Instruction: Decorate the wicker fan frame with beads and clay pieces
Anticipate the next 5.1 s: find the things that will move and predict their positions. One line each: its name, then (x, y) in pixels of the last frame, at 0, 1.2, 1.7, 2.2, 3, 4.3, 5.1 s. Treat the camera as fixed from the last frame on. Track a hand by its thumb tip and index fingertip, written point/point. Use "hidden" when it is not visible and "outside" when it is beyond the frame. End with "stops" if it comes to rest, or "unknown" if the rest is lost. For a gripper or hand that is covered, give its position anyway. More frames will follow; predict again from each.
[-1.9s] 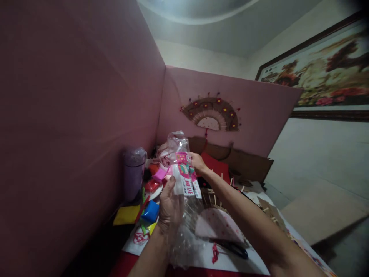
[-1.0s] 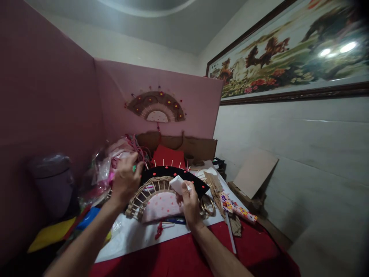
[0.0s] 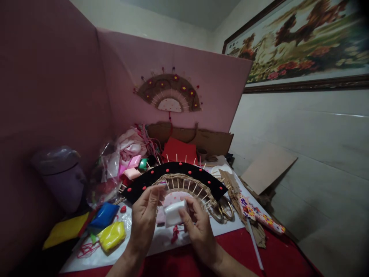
clear plastic bag with label: (105, 174) (123, 141) (179, 160) (182, 165) (174, 172) (169, 178) (160, 158)
white clay packet: (174, 213) (153, 244) stops
peach clay packet: (132, 173) (132, 173) hidden hidden (136, 124) (158, 153) (174, 208)
left hand: (157, 189)/(164, 189) (127, 193)/(134, 176) (134, 175)/(142, 168) unknown
right hand: (182, 210)/(179, 201) (147, 186)/(150, 172) (199, 192)/(180, 179) (209, 194)/(184, 192) (205, 206)/(179, 192) (207, 202)/(179, 194) (205, 220)/(172, 195)

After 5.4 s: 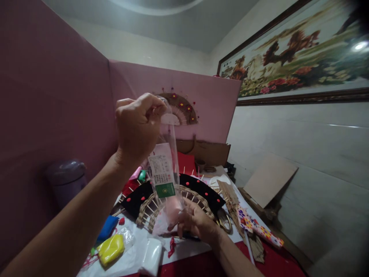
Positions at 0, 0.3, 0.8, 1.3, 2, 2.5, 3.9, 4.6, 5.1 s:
clear plastic bag with label: (167, 169) (183, 148) (201, 145) (205, 160) (179, 159) (197, 169) (178, 155) (171, 147) (196, 153)
peach clay packet: (174, 209) (184, 193) (188, 192) (182, 201) (185, 200) (181, 214) (177, 203) (174, 199) (188, 199)
light pink clay packet: (136, 172) (136, 172) (136, 172) (136, 172) (136, 172) (136, 172) (136, 172) (136, 172) (135, 160)
left hand: (166, 106)/(166, 107) (171, 149)/(148, 133) (192, 191)/(187, 182) (190, 191)/(190, 190) (182, 187)/(178, 191) (187, 193)/(182, 192) (183, 177)/(176, 181) (171, 168)/(173, 171) (144, 161)/(144, 161)
right hand: (185, 217)/(173, 204) (192, 199)/(185, 197) (201, 197)/(197, 187) (196, 202)/(191, 202) (185, 205)/(186, 193) (192, 197)/(195, 202) (210, 198)/(207, 185) (190, 208)/(191, 201) (185, 200)/(187, 191)

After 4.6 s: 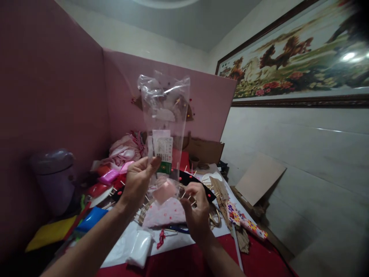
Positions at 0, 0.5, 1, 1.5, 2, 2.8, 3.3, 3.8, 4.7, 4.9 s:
clear plastic bag with label: (164, 141) (190, 148) (184, 152) (171, 160) (164, 161) (173, 150) (155, 162) (154, 170) (160, 171) (161, 171)
peach clay packet: (165, 192) (180, 193) (180, 193) (176, 197) (175, 202) (181, 196) (171, 206) (174, 208) (182, 204) (184, 203)
light pink clay packet: (126, 166) (126, 151) (126, 138) (168, 105) (155, 113) (187, 166) (172, 181) (170, 184) (177, 184) (178, 184)
green clay packet: (135, 170) (135, 170) (135, 170) (135, 170) (135, 170) (135, 170) hidden hidden (131, 136) (134, 141)
left hand: (163, 160)/(165, 164) (138, 156)/(138, 156) (129, 135)/(126, 133) (170, 105)/(169, 90) (160, 106)/(158, 97) (138, 132)/(141, 131) unknown
right hand: (181, 200)/(183, 194) (177, 194)/(179, 185) (174, 195)/(177, 188) (171, 199)/(173, 190) (178, 195)/(173, 192) (185, 188)/(180, 183) (178, 195)/(172, 194) (178, 192)/(174, 197) (184, 190)/(182, 190) (185, 188)/(184, 188)

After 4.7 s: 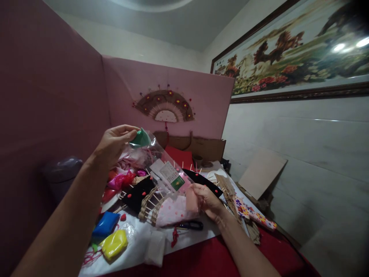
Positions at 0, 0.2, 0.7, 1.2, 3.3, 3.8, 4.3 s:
clear plastic bag with label: (167, 171) (168, 171) (169, 167) (170, 166) (184, 153) stops
peach clay packet: (192, 202) (193, 200) (193, 197) (193, 197) (187, 193) stops
green clay packet: (140, 138) (143, 143) (149, 140) (163, 158) (184, 171) stops
left hand: (139, 132)/(139, 129) (144, 136)/(142, 133) (148, 131)/(144, 131) (153, 142)/(151, 141) (142, 172)/(146, 171) (128, 176)/(126, 173) (128, 164)/(129, 162)

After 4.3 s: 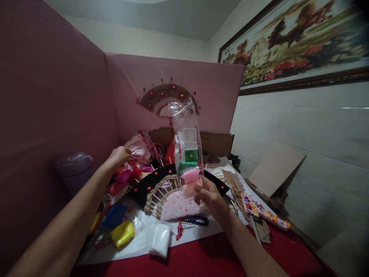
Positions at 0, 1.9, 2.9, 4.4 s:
clear plastic bag with label: (188, 145) (181, 150) (170, 153) (174, 168)
peach clay packet: (191, 189) (188, 191) (189, 195) (183, 221)
light pink clay packet: (191, 175) (187, 179) (186, 184) (186, 203)
green clay packet: (186, 167) (183, 169) (177, 176) (176, 194)
magenta clay packet: hidden (125, 134) (141, 106) (173, 172)
left hand: (133, 160)/(134, 158) (128, 136)/(127, 130) (141, 101)/(141, 99) (172, 109)/(173, 109)
right hand: (195, 186)/(193, 183) (192, 188)/(188, 184) (194, 187)/(186, 184) (192, 207)/(180, 190)

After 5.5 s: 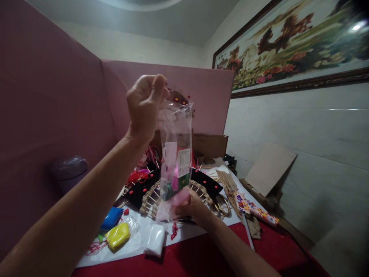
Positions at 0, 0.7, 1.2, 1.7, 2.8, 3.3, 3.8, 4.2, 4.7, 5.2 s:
clear plastic bag with label: (176, 158) (176, 149) (178, 149) (177, 143) (190, 144) (181, 146) (184, 145) (181, 148) (167, 156) (166, 160)
peach clay packet: (176, 210) (185, 192) (183, 192) hidden (187, 190) (185, 191) (186, 189) (185, 190) (182, 196) (182, 197)
light pink clay packet: (181, 197) (184, 182) (183, 182) (188, 186) (189, 178) (186, 181) (187, 179) (186, 180) (179, 187) (180, 188)
green clay packet: (168, 189) (178, 174) (173, 174) hidden hidden hidden hidden hidden hidden hidden
magenta clay packet: (175, 178) (172, 168) (180, 167) (185, 171) (187, 164) (180, 168) (182, 165) (180, 165) (175, 169) (175, 170)
orange clay packet: (113, 174) (113, 174) (113, 174) (113, 174) (113, 174) (118, 170) (119, 169) (110, 146) (138, 97) (143, 130)
left hand: (167, 78)/(167, 85) (166, 157)/(165, 156) (170, 167)/(168, 164) (168, 165)/(168, 169) (141, 169)/(142, 166) (127, 170)/(124, 166) (125, 174)/(125, 169) (115, 149)/(111, 146) (143, 104)/(138, 88) (146, 122)/(149, 112)
right hand: (174, 214)/(173, 194) (180, 189)/(185, 179) (179, 194)/(180, 183) (181, 192)/(186, 178) (188, 183)/(188, 180) (185, 187)/(185, 178) (186, 185)/(186, 178) (185, 185)/(186, 179) (182, 192)/(182, 181) (185, 192)/(182, 182)

